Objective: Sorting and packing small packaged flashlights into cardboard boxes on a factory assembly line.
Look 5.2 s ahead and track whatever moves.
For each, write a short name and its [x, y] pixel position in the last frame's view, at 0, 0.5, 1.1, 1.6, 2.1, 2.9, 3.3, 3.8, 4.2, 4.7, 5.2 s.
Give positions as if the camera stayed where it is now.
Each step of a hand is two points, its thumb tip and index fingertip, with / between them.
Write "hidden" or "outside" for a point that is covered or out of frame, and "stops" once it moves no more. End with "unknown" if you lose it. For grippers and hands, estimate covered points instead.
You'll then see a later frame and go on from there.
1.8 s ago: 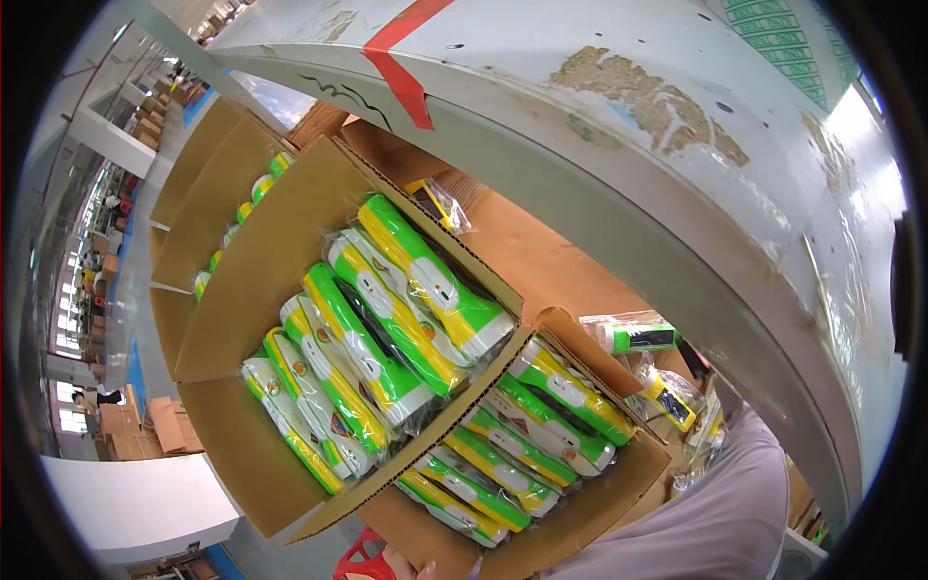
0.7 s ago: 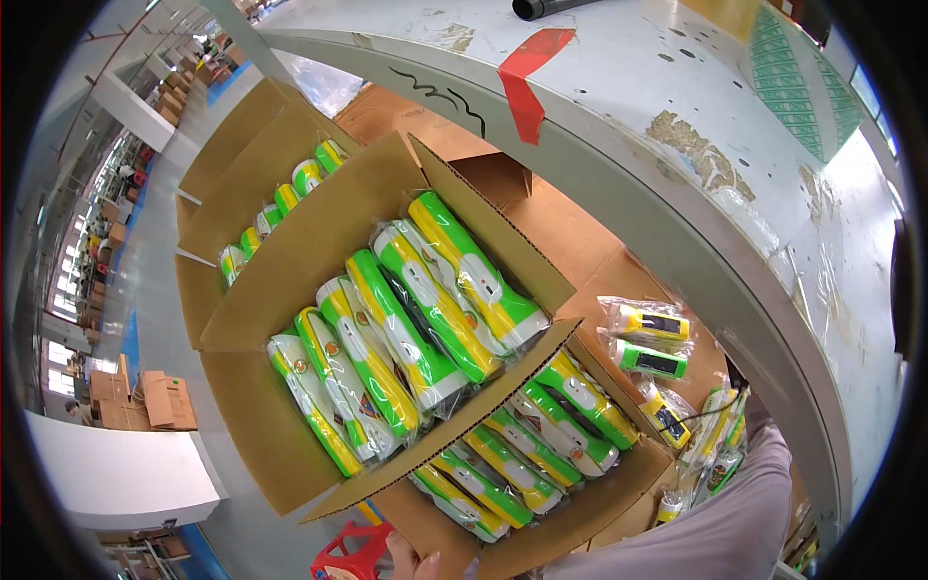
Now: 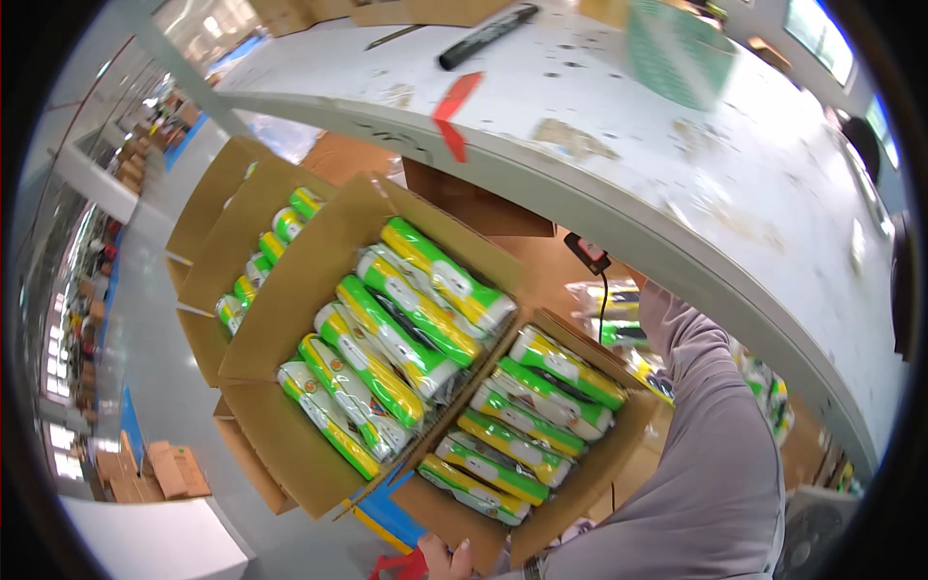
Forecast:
small open cardboard box: [478, 204] [744, 378] [647, 568] [619, 509] [600, 467] [665, 492] [682, 496] [714, 520] [696, 528] [682, 537] [678, 538]
bagged yellow flashlight: [651, 376] [651, 376] [651, 376] [651, 376] [666, 455] [731, 540] [736, 551] outside [725, 574] [675, 532] [673, 528]
left hand: [467, 539]/[450, 527] [459, 512]/[462, 507] [561, 552]/[548, 550] [548, 506]/[546, 477] [529, 481]/[522, 459] [620, 494]/[626, 475] [645, 504]/[652, 487] [695, 519]/[702, 504] [671, 538]/[671, 528] [653, 543]/[657, 528] [651, 543]/[656, 523]
right hand: [602, 220]/[608, 215] [798, 384]/[798, 382] [703, 526]/[702, 523] [707, 475]/[697, 471] [657, 479]/[679, 464] [733, 542]/[734, 530] [741, 555]/[738, 544] [756, 579]/[757, 569] [713, 579]/[725, 561] [664, 525]/[664, 514] [661, 530]/[683, 508]

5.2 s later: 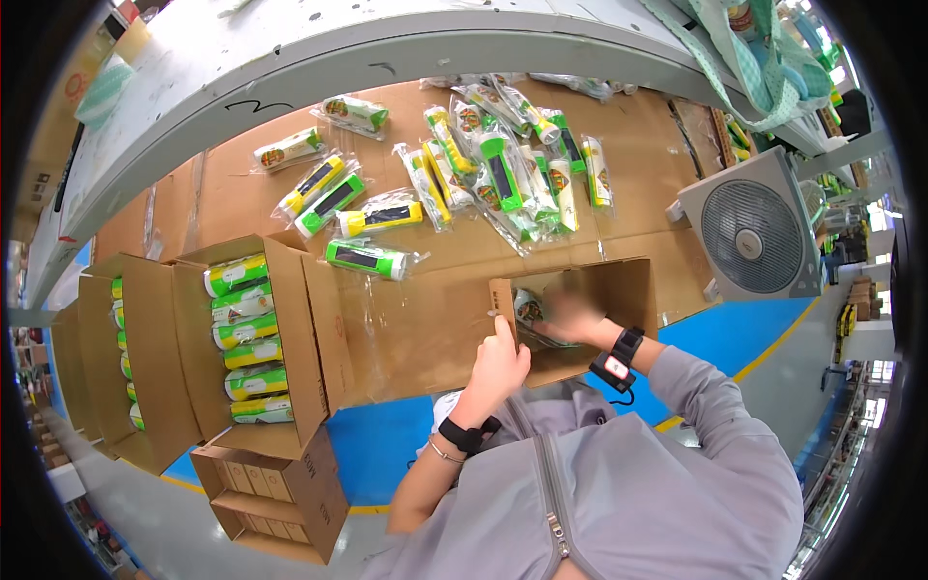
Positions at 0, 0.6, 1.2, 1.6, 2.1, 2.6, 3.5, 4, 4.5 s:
small open cardboard box: [574, 320] [574, 328] [556, 317] [551, 330] [543, 326] [527, 324] stops
bagged yellow flashlight: [536, 316] [562, 323] [521, 342] [507, 347] hidden hidden hidden hidden hidden
bagged green flashlight: [368, 258] [368, 258] [368, 258] [368, 258] [368, 258] [364, 260] [490, 301] [452, 324] [461, 308]
left hand: [519, 345]/[505, 325] [521, 356]/[503, 332] [516, 370]/[496, 350] [488, 370]/[472, 344] [495, 362]/[479, 349] [388, 252]/[356, 282] [518, 345]/[493, 310] [486, 351]/[463, 327] [503, 373]/[465, 327]
right hand: [541, 326]/[549, 292] [559, 339]/[560, 325] [507, 347]/[513, 344] [498, 357]/[508, 342] [494, 361]/[499, 344] [487, 350]/[494, 339] [528, 266]/[514, 258] [488, 287]/[485, 286] [459, 323]/[470, 304]

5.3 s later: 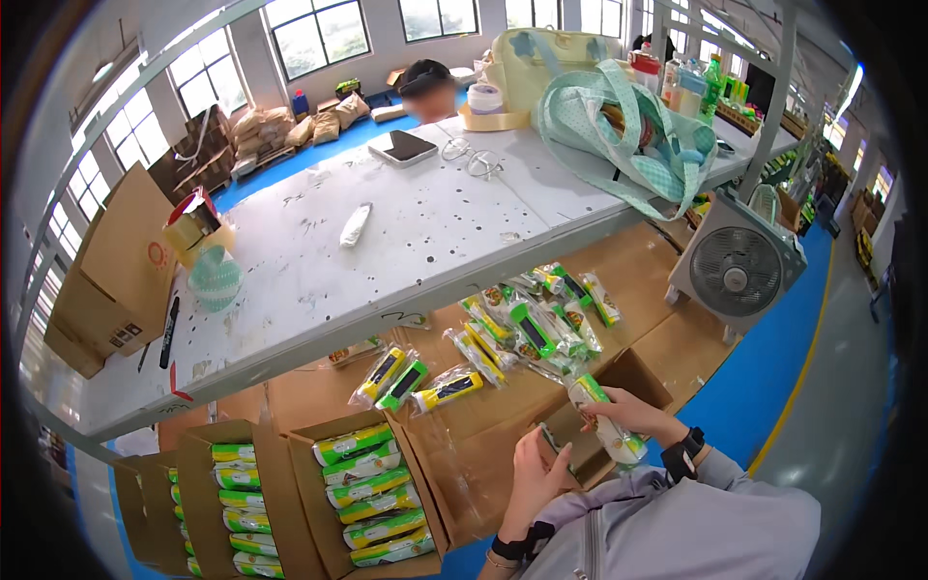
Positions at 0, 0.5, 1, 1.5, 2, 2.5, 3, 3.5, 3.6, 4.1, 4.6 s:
bagged green flashlight: [608, 419] [620, 423] [609, 416] [589, 419] [573, 426] [580, 416] [581, 418] [581, 424] [585, 422] [578, 427] [597, 405]
left hand: [569, 452]/[539, 425] [545, 422]/[535, 403] [533, 428]/[526, 408] stops
right hand: [584, 406]/[581, 406] [593, 410]/[594, 415] [590, 430]/[585, 423] [565, 428]/[579, 425] [553, 429]/[564, 430] [562, 424]/[575, 424] [562, 425]/[576, 424] [562, 425]/[575, 426] [567, 423]/[577, 426] [560, 427]/[572, 426] [575, 410]/[584, 398]

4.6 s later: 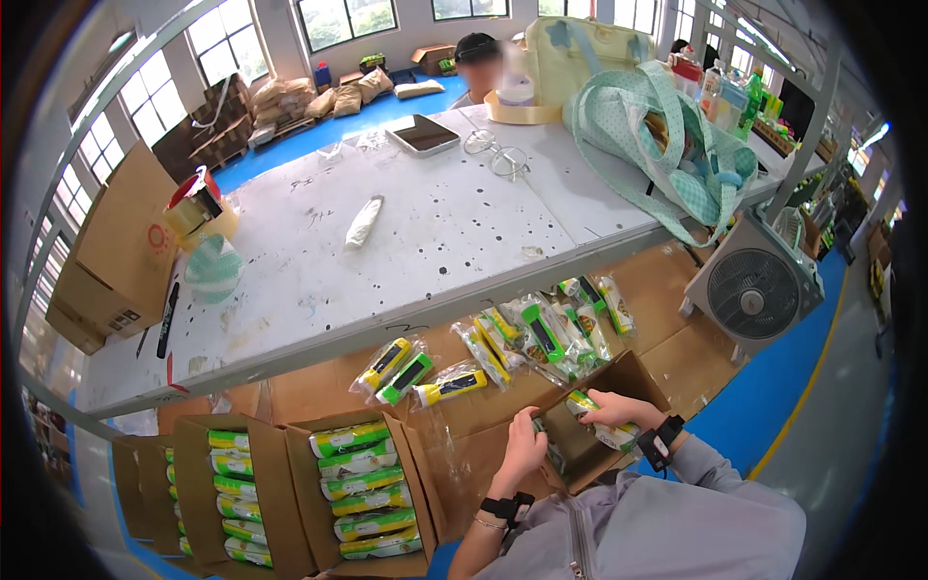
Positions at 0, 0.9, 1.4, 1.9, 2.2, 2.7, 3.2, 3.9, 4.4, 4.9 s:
bagged green flashlight: [602, 420] [568, 419] [569, 441] [599, 416] [589, 432] [571, 443] [568, 448] [568, 451] [567, 456] [564, 447]
bagged yellow flashlight: [451, 386] [451, 386] [451, 386] [451, 386] [451, 386] [451, 386] [451, 386] [451, 386] [451, 388] [462, 424]
left hand: [540, 432]/[534, 408] [546, 433]/[541, 406] [543, 441]/[537, 416] [531, 435]/[528, 411] [537, 435]/[533, 412] [535, 437]/[530, 413] [538, 442]/[533, 414] [539, 438]/[532, 416] [448, 381]/[443, 404] [464, 418]/[439, 412]
right hand: [579, 422]/[589, 409] [580, 430]/[570, 408] [555, 446]/[552, 424] [583, 421]/[593, 412] [574, 422]/[575, 428] [565, 436]/[570, 420] [559, 452]/[572, 433] [570, 464]/[574, 458] [568, 464]/[576, 459] [580, 402]/[582, 400]

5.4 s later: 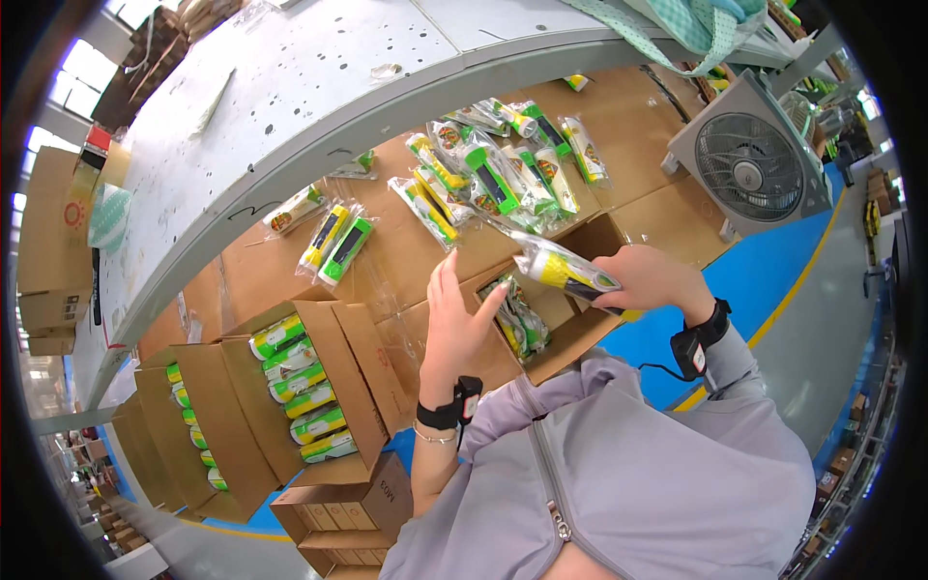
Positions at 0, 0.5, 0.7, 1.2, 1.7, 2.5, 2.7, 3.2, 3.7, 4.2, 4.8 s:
bagged yellow flashlight: [570, 274] [538, 286] [539, 288] stops
bagged yellow flashlight: [425, 212] [425, 212] [425, 212] [425, 212] [429, 215] [588, 271] [577, 272] [564, 284] [561, 292] [578, 274] [561, 286]
bagged green flashlight with printed card: [442, 197] [442, 197] [442, 197] [442, 197] [442, 197] [442, 197] [442, 197] [453, 209] [457, 209] [439, 207] [447, 211]
left hand: [502, 291]/[457, 253] [486, 304]/[491, 275] [490, 305]/[494, 273] [485, 279]/[483, 269] [440, 229]/[428, 231] [506, 234]/[503, 211] [449, 216]/[444, 209] [462, 219]/[442, 223] [464, 209]/[450, 221] [471, 223]/[439, 211] [464, 221]/[439, 228]
right hand: [594, 302]/[594, 276] [559, 312]/[555, 305] [545, 310]/[556, 298] [551, 311]/[553, 311] [546, 318]/[556, 311] [604, 292]/[613, 272] [578, 277]/[582, 269] [554, 299]/[566, 270] [554, 309]/[566, 283] [574, 290]/[584, 265] [553, 296]/[561, 271]

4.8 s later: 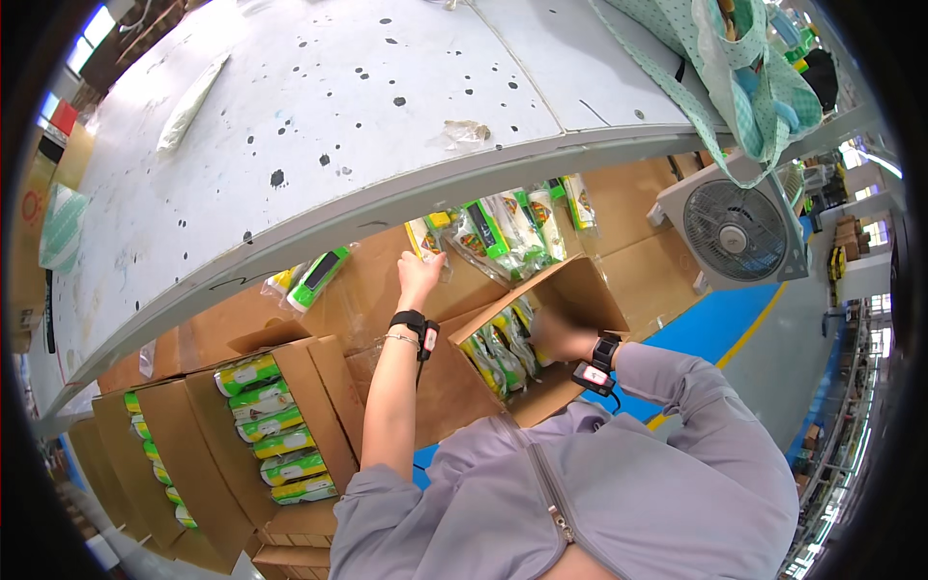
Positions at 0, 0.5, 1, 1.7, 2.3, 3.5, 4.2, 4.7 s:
bagged green flashlight with printed card: [426, 242] [415, 249] [439, 297] [570, 418] [559, 311] [542, 315] [542, 328] hidden
bagged yellow flashlight: [438, 219] [438, 219] [438, 219] [438, 219] [438, 219] hidden [487, 251] [607, 396]
left hand: [444, 255]/[416, 259] [426, 253]/[402, 262] [436, 344]/[423, 329] [513, 387]/[526, 388] [473, 340]/[483, 308] [441, 222]/[418, 218] [463, 290]/[438, 282] [578, 397]/[576, 366]
right hand: [528, 340]/[537, 315] [538, 355]/[545, 336] [519, 310]/[523, 295] [558, 412]/[537, 389] [547, 319]/[561, 301] [542, 333]/[546, 312] [542, 338]/[540, 332] [593, 399]/[586, 353]

